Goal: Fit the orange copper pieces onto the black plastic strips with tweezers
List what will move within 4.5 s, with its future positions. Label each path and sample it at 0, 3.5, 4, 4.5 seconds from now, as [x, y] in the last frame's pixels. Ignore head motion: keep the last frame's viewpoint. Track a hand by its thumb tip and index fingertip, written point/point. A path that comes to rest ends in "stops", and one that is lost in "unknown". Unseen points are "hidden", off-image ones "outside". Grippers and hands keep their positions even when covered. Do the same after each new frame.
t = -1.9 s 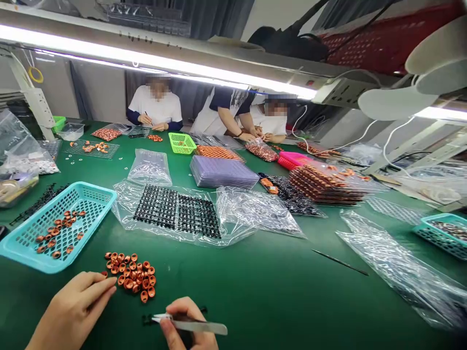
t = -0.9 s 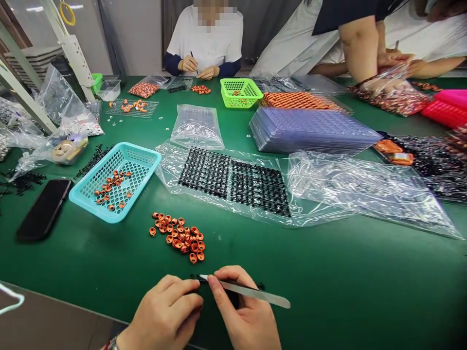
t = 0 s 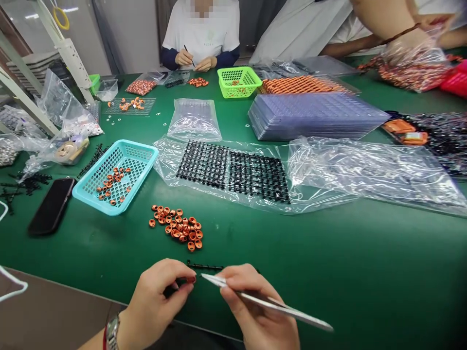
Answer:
metal tweezers with white tips: [266, 303] hidden hidden [248, 287]
black plastic strip: [217, 268] [217, 268] [217, 268] [205, 276]
orange copper piece: [192, 280] [203, 300] [202, 300] hidden
left hand: [187, 282]/[197, 281] [215, 317]/[208, 299] [218, 321]/[209, 303] [150, 218]/[152, 220]

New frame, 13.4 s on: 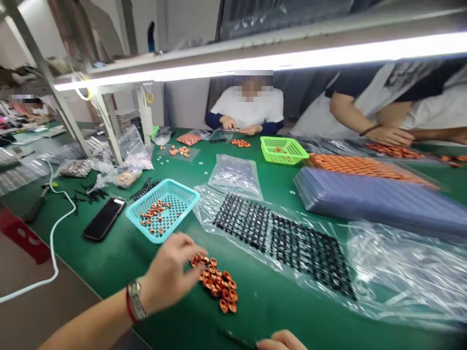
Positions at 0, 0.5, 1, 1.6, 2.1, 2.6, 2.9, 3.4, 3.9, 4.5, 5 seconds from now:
metal tweezers with white tips: hidden hidden [285, 239] [291, 239] [285, 238] [286, 243] [287, 247] [230, 309] [229, 313] [248, 317] [295, 276]
black plastic strip: hidden hidden hidden hidden hidden hidden hidden hidden hidden [238, 327] [248, 341]
left hand: [197, 260]/[203, 253] [175, 209]/[174, 214] [164, 172]/[160, 163] [221, 234]/[226, 224] [220, 238]/[224, 229] [221, 241]/[224, 230] [220, 239]/[224, 229] [227, 243]/[232, 240] [224, 252]/[226, 253] [232, 254]/[231, 244] [232, 269]/[231, 260]

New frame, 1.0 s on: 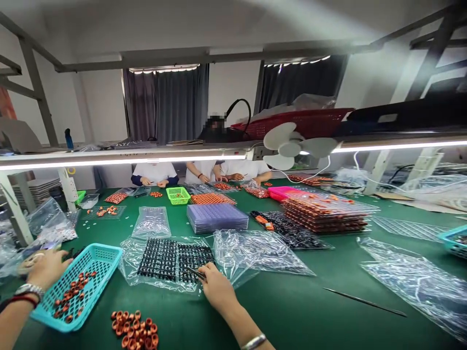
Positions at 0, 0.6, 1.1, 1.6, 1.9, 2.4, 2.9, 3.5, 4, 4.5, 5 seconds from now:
metal tweezers with white tips: [196, 273] [200, 272] [198, 273] [196, 276] [194, 279] outside outside outside [189, 299] [195, 315] outside
left hand: [91, 244]/[87, 237] [151, 290]/[156, 279] [152, 296]/[155, 285] [152, 299]/[155, 286] [151, 298]/[155, 284] [156, 299]/[160, 293] [156, 311]/[158, 311] [162, 309]/[162, 298] [164, 326]/[164, 316] [164, 319]/[162, 313] outside

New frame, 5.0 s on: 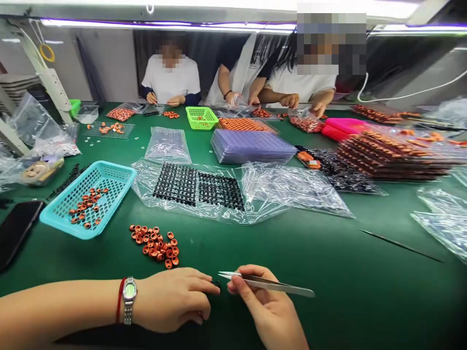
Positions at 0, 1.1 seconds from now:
metal tweezers with white tips: [269, 285] [255, 289]
black plastic strip: [217, 285] [211, 273]
left hand: [205, 323]/[202, 329] [200, 305]/[200, 308]
right hand: [233, 273]/[237, 273] [230, 272]/[227, 282]

